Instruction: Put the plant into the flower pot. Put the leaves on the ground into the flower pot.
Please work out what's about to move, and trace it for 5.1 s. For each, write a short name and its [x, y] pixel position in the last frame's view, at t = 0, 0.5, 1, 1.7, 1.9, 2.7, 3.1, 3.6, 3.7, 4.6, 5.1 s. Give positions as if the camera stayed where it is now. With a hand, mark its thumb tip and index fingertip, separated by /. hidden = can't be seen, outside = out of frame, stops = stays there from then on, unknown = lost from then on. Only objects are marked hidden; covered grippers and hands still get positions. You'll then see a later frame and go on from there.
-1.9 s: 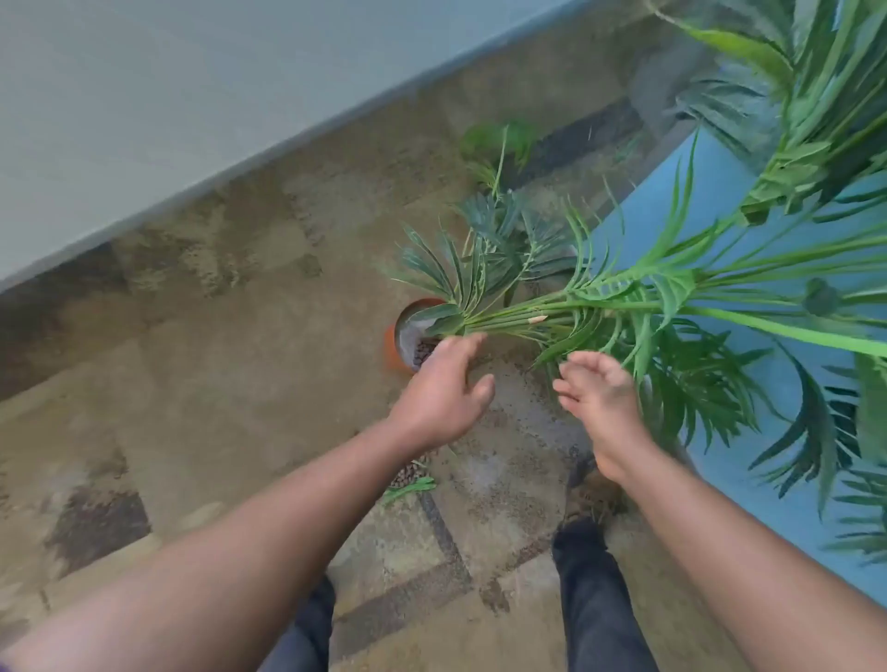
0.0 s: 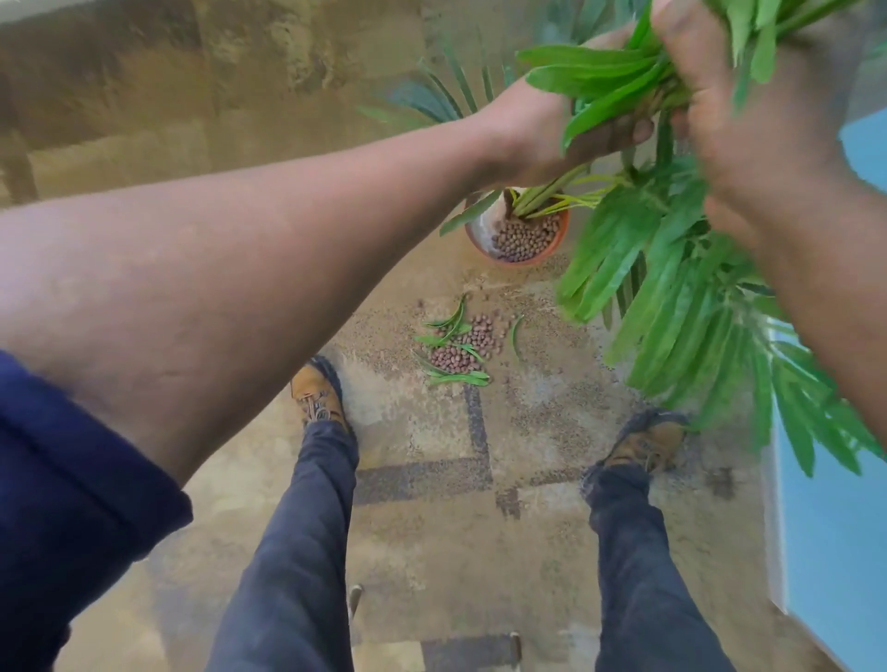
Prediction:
artificial palm plant: hidden [621, 115] [587, 158] stops
narrow green leaf: [514, 335] [514, 335] [514, 335] [507, 335] [509, 333] [509, 327] [505, 242] [540, 250] [537, 249] [525, 239] [517, 240]
long green leaf: [445, 320] [445, 320] [445, 320] [441, 321] [449, 317] [464, 309] [485, 207] [496, 203] stops

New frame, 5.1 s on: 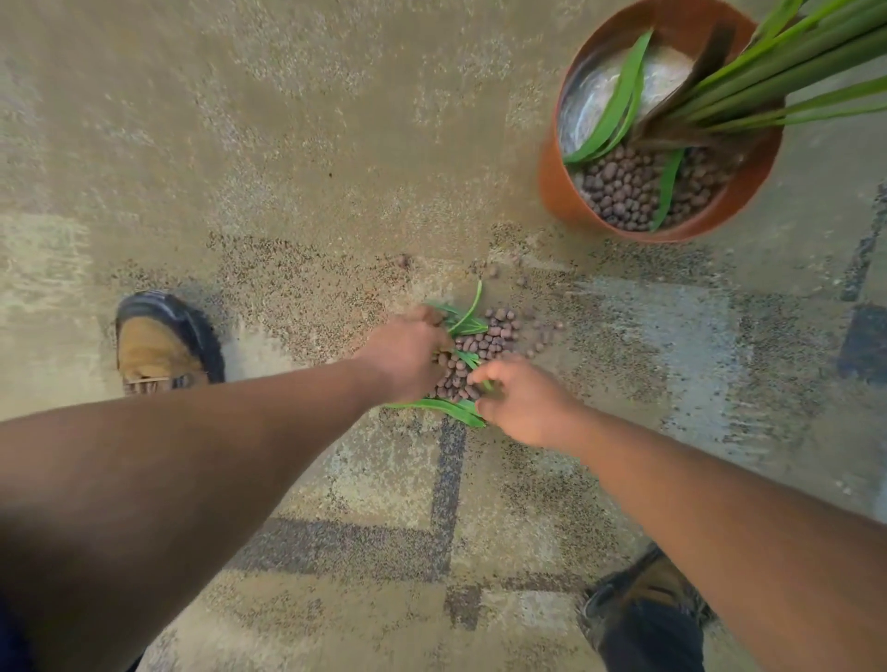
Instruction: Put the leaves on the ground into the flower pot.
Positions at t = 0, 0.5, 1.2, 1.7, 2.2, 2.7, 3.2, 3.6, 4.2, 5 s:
long green leaf: [470, 309] [458, 294] [441, 320] [599, 106] [645, 82] [635, 94] stops
light green leaf: [448, 310] [448, 310] [448, 310] [448, 310] [448, 310] [448, 310] [423, 313] [422, 322] [599, 103] [607, 78]
short green leaf: [473, 364] [467, 355] [467, 356] [472, 354] [472, 354] [472, 354] [474, 355] [478, 355] [711, 180] [676, 169]
left hand: [438, 370]/[455, 345] [436, 340]/[456, 324] [430, 336]/[440, 306] [577, 138]/[585, 89] [572, 110]/[616, 85] [397, 340]/[426, 328] [379, 357]/[412, 330] [381, 358]/[404, 342] [543, 215]/[566, 203] [590, 183]/[599, 124]
right hand: [478, 407]/[469, 382] [487, 406]/[481, 389] [507, 361]/[498, 339] [645, 211]/[635, 197] [628, 213]/[612, 209] [497, 341]/[493, 337] [503, 415]/[485, 385] [497, 388]/[489, 394] [691, 238]/[708, 217] [675, 200]/[671, 172]

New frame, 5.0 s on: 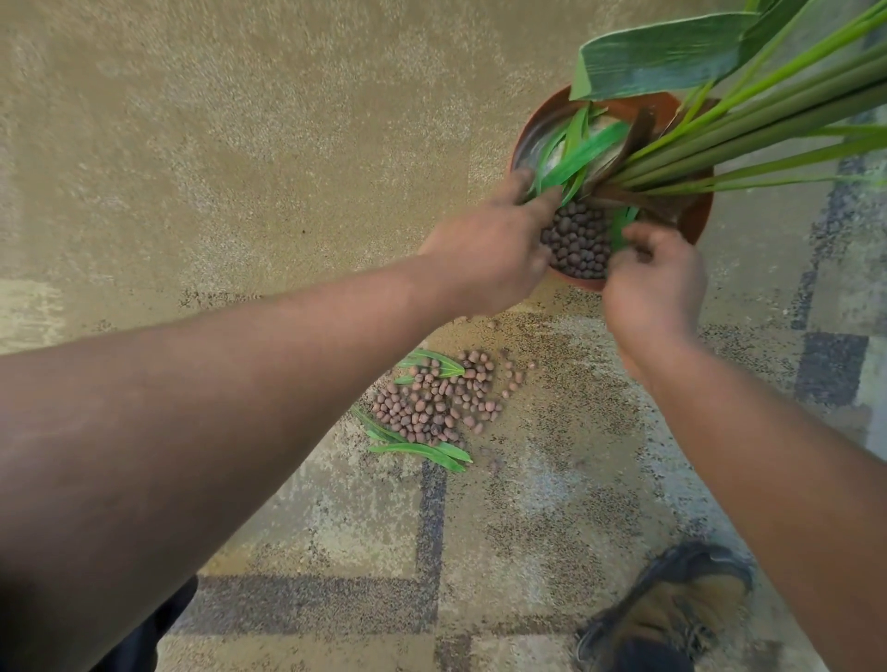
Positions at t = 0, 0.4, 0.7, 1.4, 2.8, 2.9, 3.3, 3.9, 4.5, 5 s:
bunch of green leaves: [434, 360] [434, 360] [420, 359] [428, 385] [533, 237] stops
long green leaf: [430, 450] [430, 450] [430, 450] [430, 450] [430, 450] [430, 450] [415, 452] [435, 410] [574, 195] [532, 183]
dark green leaf: [376, 427] [376, 427] [376, 427] [376, 427] [376, 427] [376, 427] [374, 439] [410, 390] [419, 376] [425, 366]
left hand: [545, 241]/[551, 187] [409, 356]/[428, 336] [366, 406]/[402, 380] [393, 413]/[417, 367] [378, 400]/[390, 379] [365, 428]/[372, 401] [368, 450]/[367, 436] [387, 395]/[361, 439] [561, 243]/[549, 202] [405, 327]/[413, 300]
right hand: [625, 252]/[620, 226] [493, 379]/[473, 353] [456, 417]/[444, 382] [461, 392]/[454, 381] [484, 413]/[476, 403] [470, 448]/[465, 437] [451, 482]/[444, 456] [481, 440]/[475, 418] [605, 278]/[619, 263] [544, 297]/[535, 284]

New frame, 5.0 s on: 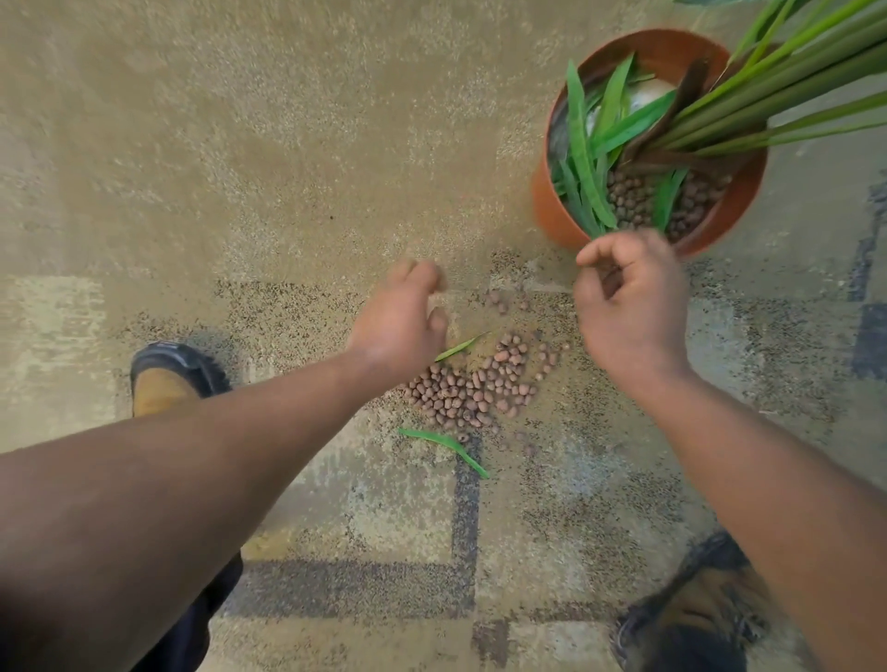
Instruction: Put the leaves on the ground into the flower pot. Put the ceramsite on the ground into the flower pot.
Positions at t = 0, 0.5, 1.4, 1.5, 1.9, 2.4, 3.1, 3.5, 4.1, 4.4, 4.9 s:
dark green leaf: [459, 348] [450, 356] [623, 167] [614, 160] [592, 131] stops
curved green leaf: [449, 443] [449, 443] [449, 443] [449, 443] [449, 443] [440, 457] [439, 449] [616, 195] [603, 178] stops
left hand: [437, 309]/[445, 281] [399, 386]/[427, 368] [525, 228]/[557, 153] [527, 239]/[571, 172] [439, 350]/[456, 352] [391, 473]/[420, 452] [405, 471]/[429, 436] [491, 258]/[527, 212] [411, 339]/[408, 294] [443, 396]/[434, 338] [435, 383]/[451, 378]
right hand: [584, 271]/[575, 257] [497, 394]/[460, 356] [669, 227]/[661, 213] [643, 229]/[627, 212] [519, 355]/[514, 347] [464, 499]/[460, 484] [452, 485]/[451, 485] [592, 256]/[596, 252] [546, 378]/[556, 335] [517, 385]/[538, 343] [515, 394]/[506, 380]

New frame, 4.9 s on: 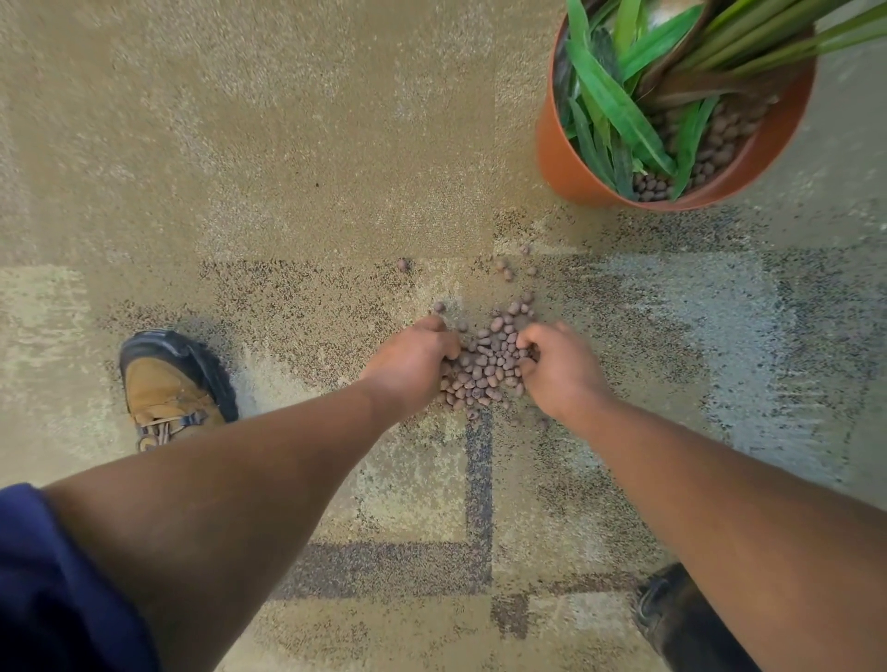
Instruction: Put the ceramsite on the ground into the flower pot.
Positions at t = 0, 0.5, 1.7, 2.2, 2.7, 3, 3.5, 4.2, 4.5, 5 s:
left hand: [440, 358]/[457, 352] [435, 344]/[452, 346] [622, 147]/[639, 106] [456, 280]/[462, 230] [442, 328]/[453, 293] [448, 325]/[460, 325] [466, 296]/[477, 297] [565, 146]/[569, 146] [464, 325]/[482, 297] [465, 340]/[482, 323]
right hand: [526, 366]/[515, 352] [516, 367]/[515, 357] [670, 134]/[698, 107] [558, 291]/[554, 257] [497, 288]/[510, 252] [503, 282]/[492, 266] [528, 277]/[526, 265] [649, 177]/[658, 157] [520, 336]/[524, 292] [495, 336]/[490, 325]

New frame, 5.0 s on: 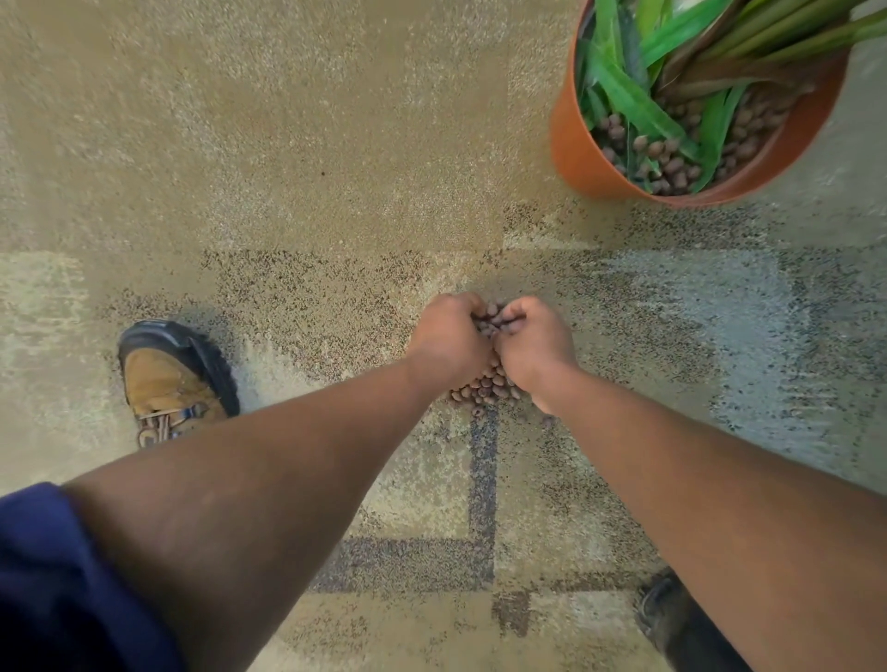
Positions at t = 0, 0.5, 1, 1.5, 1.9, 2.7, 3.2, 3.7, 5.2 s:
brown clay pebbles: [489, 353] [486, 360] [490, 356] [486, 362] [486, 371] [486, 371] [485, 361] [483, 364] [482, 367]
left hand: [472, 336]/[489, 319] [484, 345]/[498, 336] [496, 318]/[509, 308] [480, 334]/[494, 333] [560, 173]/[586, 145] [480, 312]/[499, 294] [452, 331]/[476, 321] [448, 333]/[469, 328] [623, 96]/[665, 53]
right hand: [502, 332]/[497, 320] [495, 341]/[494, 324] [508, 319]/[510, 303] [507, 338]/[511, 325] [653, 202]/[663, 175] [506, 309]/[511, 248] [518, 334]/[502, 322] [511, 336]/[497, 317] [686, 146]/[703, 101]

